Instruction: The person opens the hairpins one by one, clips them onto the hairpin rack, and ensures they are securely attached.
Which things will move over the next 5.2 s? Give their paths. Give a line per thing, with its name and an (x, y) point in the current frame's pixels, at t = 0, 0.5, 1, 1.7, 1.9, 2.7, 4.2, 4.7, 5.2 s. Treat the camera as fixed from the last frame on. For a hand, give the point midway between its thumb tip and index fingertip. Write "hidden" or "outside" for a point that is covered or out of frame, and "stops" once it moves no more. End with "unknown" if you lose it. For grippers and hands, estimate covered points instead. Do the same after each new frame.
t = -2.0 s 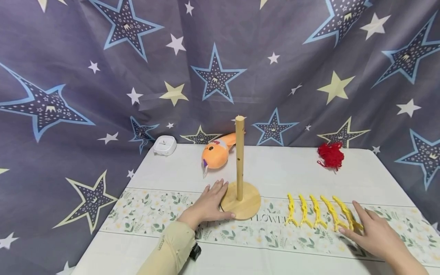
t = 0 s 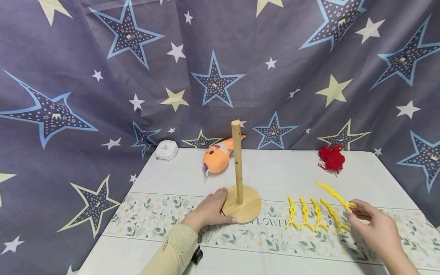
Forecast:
yellow hair clip: (338, 196) (310, 194) (297, 191) (283, 195) (280, 195) (266, 195) (246, 195) stops
right hand: (342, 206) (315, 202) (302, 199) (288, 200) (286, 200) (272, 198) (251, 195) stops

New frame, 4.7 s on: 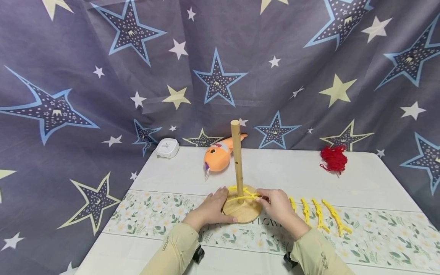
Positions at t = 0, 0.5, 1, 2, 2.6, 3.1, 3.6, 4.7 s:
right hand: (251, 195) (250, 194) (258, 194) (313, 204) (334, 219) (334, 229) (334, 234) (337, 229)

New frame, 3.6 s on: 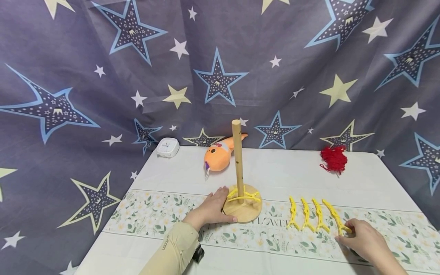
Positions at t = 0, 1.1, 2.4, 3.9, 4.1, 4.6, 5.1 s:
yellow hair clip: (336, 216) (338, 215) (326, 198) (282, 189) (278, 189) (267, 189) (256, 190)
right hand: (334, 234) (337, 229) (331, 208) (290, 191) (286, 190) (277, 190) (266, 190)

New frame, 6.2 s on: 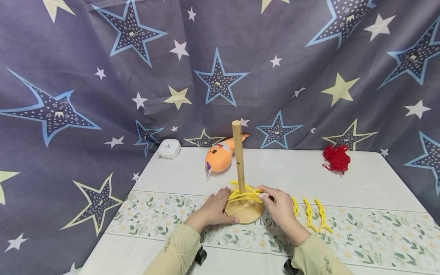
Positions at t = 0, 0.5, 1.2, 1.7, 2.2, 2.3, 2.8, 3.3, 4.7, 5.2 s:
yellow hair clip: (322, 215) (322, 215) (322, 215) (322, 215) (322, 215) (322, 215) (322, 215) (320, 213) (331, 201) (329, 196)
right hand: (254, 191) (253, 192) (265, 193) (290, 200) (314, 208) (317, 211) (319, 221) (321, 223) (334, 214) (333, 207)

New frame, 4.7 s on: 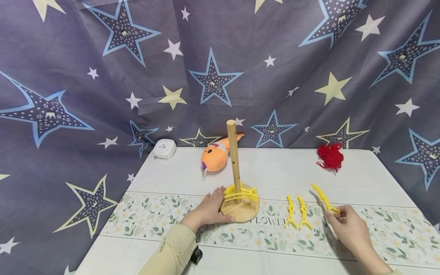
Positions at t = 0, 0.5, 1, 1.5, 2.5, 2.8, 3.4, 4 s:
yellow hair clip: (324, 199) (322, 193) (308, 189) (293, 184) (263, 184) (256, 186) (246, 187) (242, 188)
right hand: (328, 211) (326, 204) (314, 198) (301, 193) (270, 189) (262, 189) (251, 188) (247, 188)

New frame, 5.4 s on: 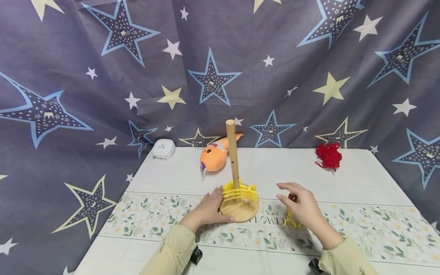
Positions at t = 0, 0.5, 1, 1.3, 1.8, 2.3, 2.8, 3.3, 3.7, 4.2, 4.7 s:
yellow hair clip: (302, 209) (302, 209) (302, 209) (302, 209) (304, 211) (304, 208) (310, 196) (307, 191) (305, 191) (300, 190) (293, 185)
right hand: (272, 190) (291, 198) (298, 216) (296, 224) (298, 225) (303, 220) (311, 209) (310, 200) (309, 198) (305, 193) (302, 187)

